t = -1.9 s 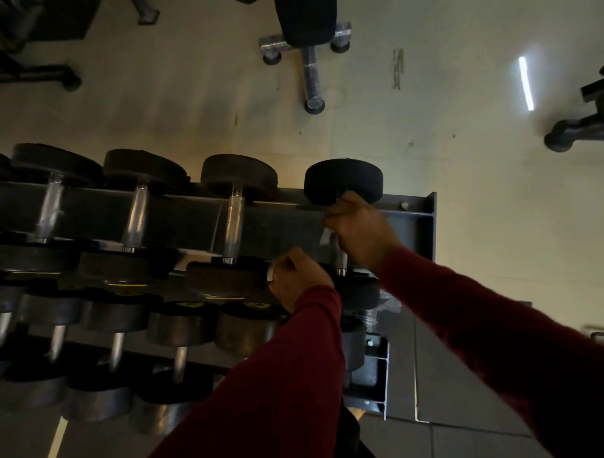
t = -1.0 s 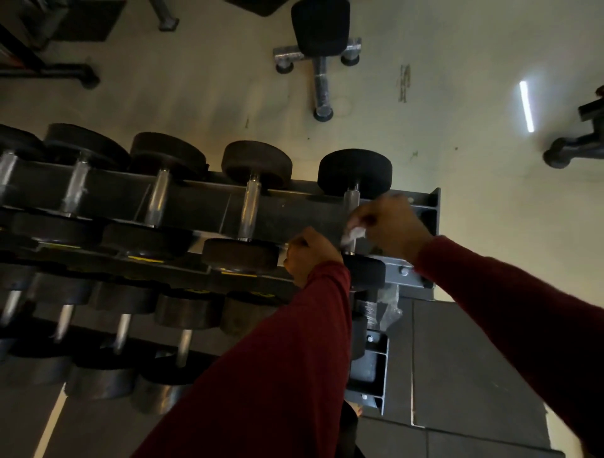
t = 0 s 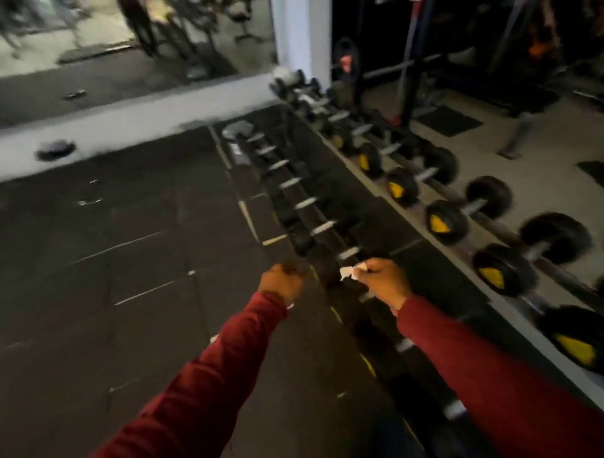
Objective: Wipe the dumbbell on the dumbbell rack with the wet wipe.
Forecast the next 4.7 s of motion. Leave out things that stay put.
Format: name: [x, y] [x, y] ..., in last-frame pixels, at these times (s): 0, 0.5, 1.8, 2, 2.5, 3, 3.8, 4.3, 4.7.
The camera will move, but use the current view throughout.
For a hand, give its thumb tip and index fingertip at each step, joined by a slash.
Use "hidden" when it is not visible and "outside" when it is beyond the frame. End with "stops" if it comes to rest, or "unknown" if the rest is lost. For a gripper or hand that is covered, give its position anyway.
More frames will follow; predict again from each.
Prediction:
white wet wipe: [351, 271] [218, 183] [221, 102] [233, 106] [251, 130] [253, 146] hidden hidden hidden
left hand: [304, 272]/[302, 275] [186, 185]/[185, 184] [202, 96]/[203, 99] [215, 99]/[217, 102] [239, 121]/[239, 125] [248, 134]/[247, 139] stops
right hand: [353, 274]/[352, 275] [220, 183]/[220, 183] [223, 101]/[222, 101] [235, 105]/[233, 106] [251, 128]/[254, 131] [253, 145]/[254, 148] [255, 147]/[257, 149] [253, 145]/[253, 144] [253, 146]/[252, 146]

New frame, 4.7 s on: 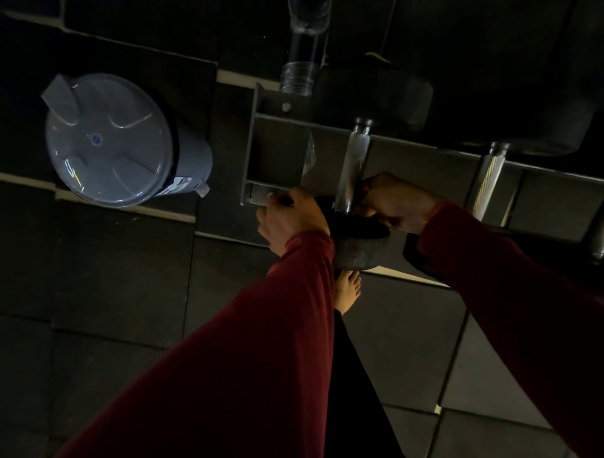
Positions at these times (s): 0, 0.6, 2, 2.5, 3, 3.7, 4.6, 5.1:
white wet wipe: hidden [335, 208] [368, 137] [342, 138] [361, 133] [356, 135] [362, 173] [362, 173]
right hand: [363, 213]/[350, 211] [343, 217]/[343, 205] [375, 136]/[374, 137] [356, 132]/[347, 148] [365, 128]/[356, 149] [353, 134]/[363, 138] [349, 172]/[350, 178] [357, 171]/[349, 175]

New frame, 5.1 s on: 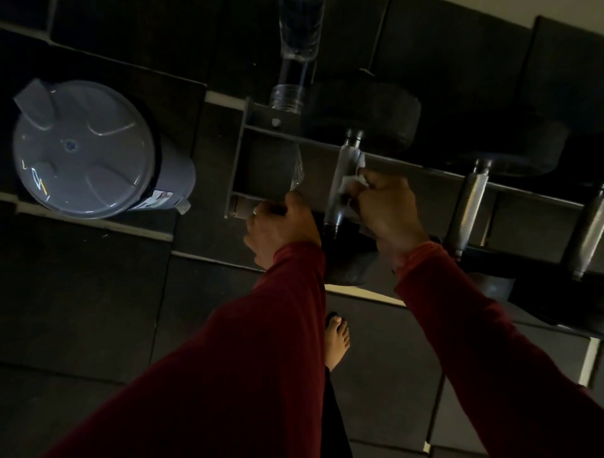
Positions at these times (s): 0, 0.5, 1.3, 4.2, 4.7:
white wet wipe: [353, 186] [327, 173] [322, 193] hidden [466, 245]
left hand: [287, 195]/[290, 204] [289, 195]/[293, 203] [290, 192]/[292, 204] [424, 241]/[401, 234] [450, 233]/[432, 233]
right hand: [348, 184]/[340, 188] [359, 191]/[336, 171] [342, 209]/[324, 193] [460, 246]/[461, 241] [468, 254]/[469, 243]

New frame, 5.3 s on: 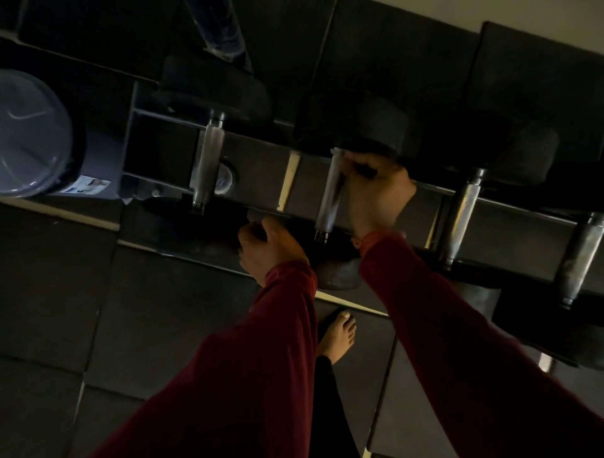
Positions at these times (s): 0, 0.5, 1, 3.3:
white wet wipe: [338, 153] [347, 157] [347, 156] [320, 222]
right hand: [346, 161]/[348, 155] [348, 165]/[353, 162] [355, 156]/[351, 162] [325, 205]/[315, 209]

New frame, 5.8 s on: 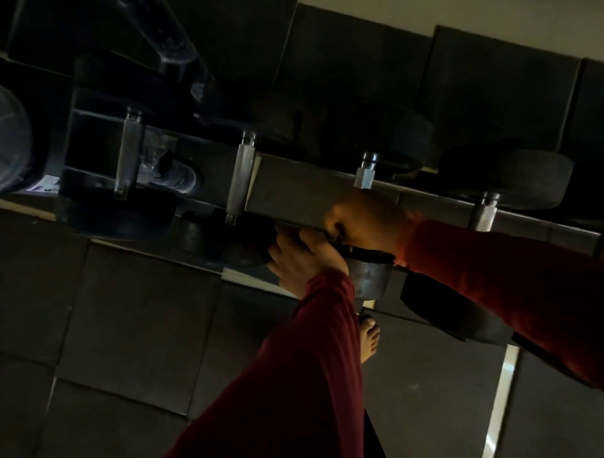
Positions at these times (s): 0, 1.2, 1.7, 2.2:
white wet wipe: hidden [368, 188] [381, 173] [382, 171]
right hand: [338, 231]/[340, 240] [383, 188]/[380, 186] [374, 175]/[383, 173] [370, 179]/[375, 177]

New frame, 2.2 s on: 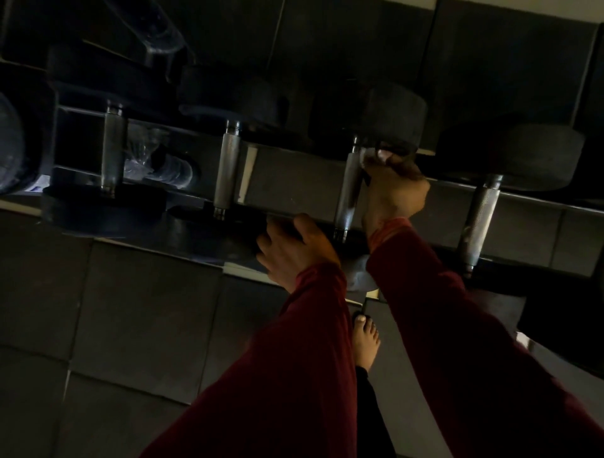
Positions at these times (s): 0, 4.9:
white wet wipe: [374, 156] [486, 265]
left hand: [294, 219]/[285, 221] [431, 258]/[406, 252]
right hand: [362, 164]/[366, 162] [488, 266]/[466, 266]

